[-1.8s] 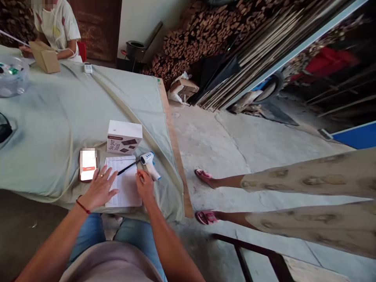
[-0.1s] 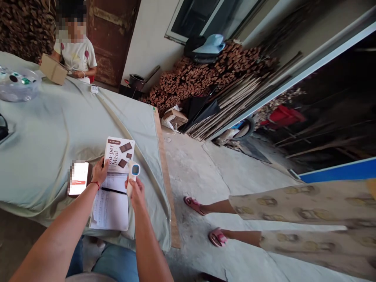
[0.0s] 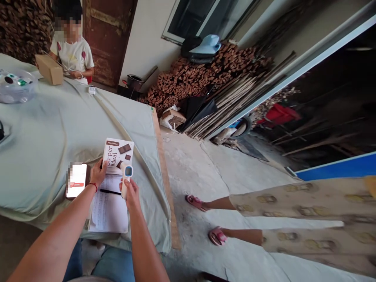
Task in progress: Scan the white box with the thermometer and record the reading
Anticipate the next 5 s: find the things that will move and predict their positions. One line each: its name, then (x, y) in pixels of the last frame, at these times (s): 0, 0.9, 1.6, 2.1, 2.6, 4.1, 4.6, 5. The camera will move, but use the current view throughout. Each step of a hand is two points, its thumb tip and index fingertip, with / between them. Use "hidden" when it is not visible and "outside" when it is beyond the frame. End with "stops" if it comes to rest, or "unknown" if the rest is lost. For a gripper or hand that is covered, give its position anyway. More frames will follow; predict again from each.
white and blue infrared thermometer: (127, 177) (125, 174) (125, 176) (126, 179) (139, 182) (142, 187) stops
black pen: (112, 192) (112, 192) (112, 192) (112, 192) (112, 192) (127, 188) stops
left hand: (106, 161)/(107, 161) (107, 161)/(108, 159) (107, 162)/(108, 159) (105, 161)/(105, 158) (108, 157)/(104, 150) (110, 196)/(113, 194) stops
right hand: (123, 178)/(121, 182) (121, 175)/(120, 181) (121, 177)/(119, 181) (122, 182)/(122, 187) (140, 191)/(142, 184) (117, 185)/(117, 187) stops

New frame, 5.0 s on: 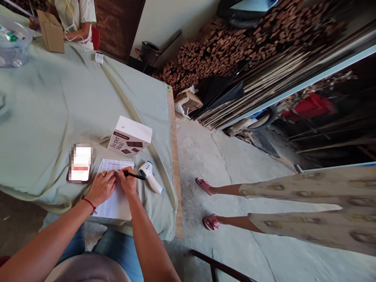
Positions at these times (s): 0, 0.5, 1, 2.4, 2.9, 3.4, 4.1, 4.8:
white and blue infrared thermometer: (150, 175) (150, 175) (150, 175) (150, 175) (150, 175) (150, 175) (148, 171) (133, 161)
black pen: (133, 175) (132, 175) (131, 175) (134, 175) (134, 175) (141, 180) (117, 182) (117, 182)
left hand: (113, 182)/(116, 179) (113, 181)/(117, 179) (114, 181)/(117, 179) (114, 181)/(117, 179) (114, 181)/(117, 179) (113, 181)/(117, 179) (114, 146)/(116, 133) (111, 143)/(112, 141)
right hand: (121, 171)/(121, 174) (121, 171)/(121, 174) (122, 171)/(121, 173) (123, 171)/(123, 174) (123, 171)/(124, 173) (130, 171)/(128, 170) (137, 178)/(137, 168) (130, 163)/(125, 165)

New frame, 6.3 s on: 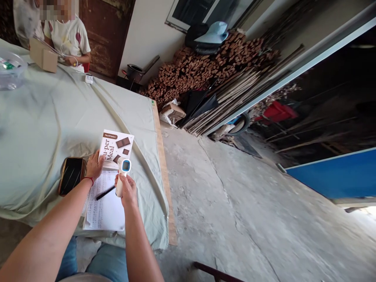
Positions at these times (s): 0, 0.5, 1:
white and blue infrared thermometer: (123, 172) (129, 178) (138, 183)
right hand: (120, 173)/(117, 178) (125, 180)/(121, 186) (135, 189)/(136, 181)

